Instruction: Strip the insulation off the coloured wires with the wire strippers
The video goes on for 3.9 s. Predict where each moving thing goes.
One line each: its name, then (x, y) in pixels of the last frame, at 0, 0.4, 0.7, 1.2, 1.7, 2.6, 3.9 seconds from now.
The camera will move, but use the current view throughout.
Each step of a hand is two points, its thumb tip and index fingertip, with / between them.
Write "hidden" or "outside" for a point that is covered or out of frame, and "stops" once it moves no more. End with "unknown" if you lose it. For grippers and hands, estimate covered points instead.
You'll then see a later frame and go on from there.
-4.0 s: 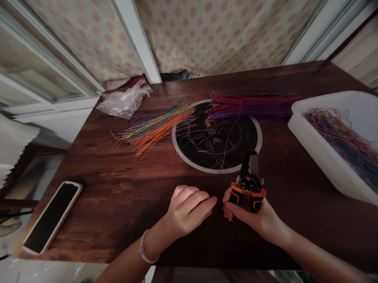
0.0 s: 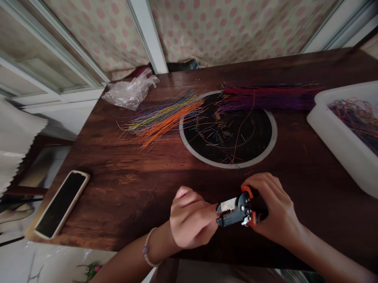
left hand: (212, 207)/(222, 216) (210, 208)/(221, 215) (210, 208)/(221, 217) (210, 209)/(222, 217) (210, 209)/(222, 217) (217, 211)/(224, 218) (219, 213)/(224, 220)

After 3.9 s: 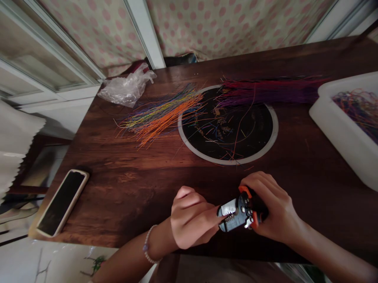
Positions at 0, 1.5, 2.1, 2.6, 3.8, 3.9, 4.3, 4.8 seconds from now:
orange and black wire strippers: (243, 211) (274, 183) (280, 175) (263, 192) (275, 216) (273, 223) (303, 221) hidden
short thin wire piece: (226, 217) hidden hidden (234, 203) (240, 210) (244, 224) hidden hidden
left hand: (218, 211)/(223, 217) (212, 201)/(224, 204) (214, 187)/(217, 193) (230, 202)/(232, 208) (242, 221)/(234, 221) (246, 232)/(232, 230) unknown
right hand: (248, 199)/(241, 192) (251, 190)/(250, 188) (252, 189)/(253, 196) (236, 199)/(239, 205) (247, 211)/(248, 218) (253, 217)/(250, 217) (339, 211)/(327, 184) unknown

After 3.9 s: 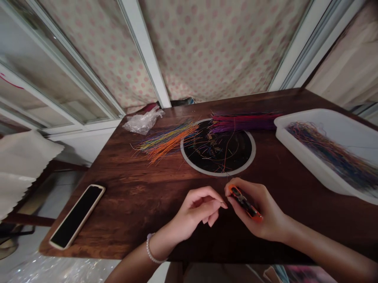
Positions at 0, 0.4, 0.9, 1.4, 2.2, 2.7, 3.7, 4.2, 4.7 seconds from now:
orange and black wire strippers: (245, 204) (245, 184) (263, 153) (266, 145) (288, 149) (281, 139) (255, 146) (249, 146) (235, 174)
short thin wire piece: (225, 202) (207, 192) (231, 169) (233, 172) (235, 178) (237, 182) (238, 183) (235, 181) hidden
left hand: (224, 202)/(219, 212) (204, 191)/(197, 215) (215, 172)/(227, 169) (217, 175)/(228, 167) (232, 181)/(235, 193) (230, 183)/(235, 198) (229, 183)/(243, 195) (231, 180)/(248, 193) (217, 189)/(204, 196)
right hand: (234, 204)/(230, 199) (266, 182)/(242, 160) (232, 167)/(239, 176) (234, 169)/(240, 179) (248, 171)/(238, 172) (248, 159)/(241, 168) (234, 171)/(222, 172) (227, 173)/(217, 169) (247, 176)/(228, 161)

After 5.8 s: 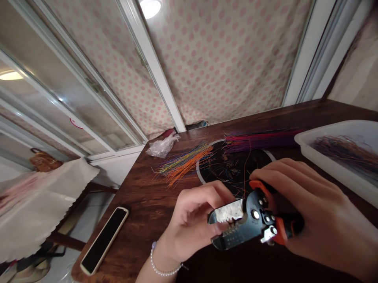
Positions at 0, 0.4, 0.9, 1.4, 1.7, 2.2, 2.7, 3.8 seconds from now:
orange and black wire strippers: (259, 215) (260, 217) (260, 221) stops
short thin wire piece: (228, 225) (228, 229) (230, 234) (230, 235) stops
left hand: (232, 231)/(212, 230) (235, 241)/(211, 233) (231, 245)/(210, 237) (234, 245)/(210, 238) (236, 245)/(208, 238) (234, 240)/(208, 237) (235, 247)/(211, 240) (237, 250)/(210, 238)
right hand: (277, 202)/(250, 184) (275, 202)/(252, 188) (271, 202)/(252, 191) (269, 203)/(254, 196) (272, 205)/(258, 202) (273, 203)/(257, 200) (275, 206)/(257, 200) (270, 206)/(260, 203)

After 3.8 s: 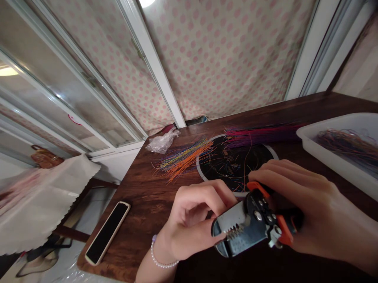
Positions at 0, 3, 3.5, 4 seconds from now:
left hand: (236, 244)/(209, 233) (231, 244)/(213, 234) (233, 239)/(214, 234) (236, 237)/(217, 236)

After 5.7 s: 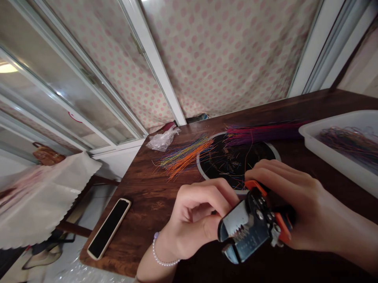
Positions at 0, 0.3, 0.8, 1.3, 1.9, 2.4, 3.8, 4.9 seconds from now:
left hand: (241, 241)/(209, 229) (245, 246)/(211, 229) (237, 235)/(217, 234) (238, 243)/(219, 234) (233, 247)/(214, 234) (235, 231)/(217, 234) (236, 233)/(214, 232) (241, 249)/(221, 240)
right hand: (256, 197)/(258, 200) (259, 198)/(255, 199) (260, 193)/(260, 195) (262, 196)/(253, 191) (259, 198)/(258, 196) (260, 196)/(250, 188) (256, 199)/(253, 194) (258, 200)/(253, 196)

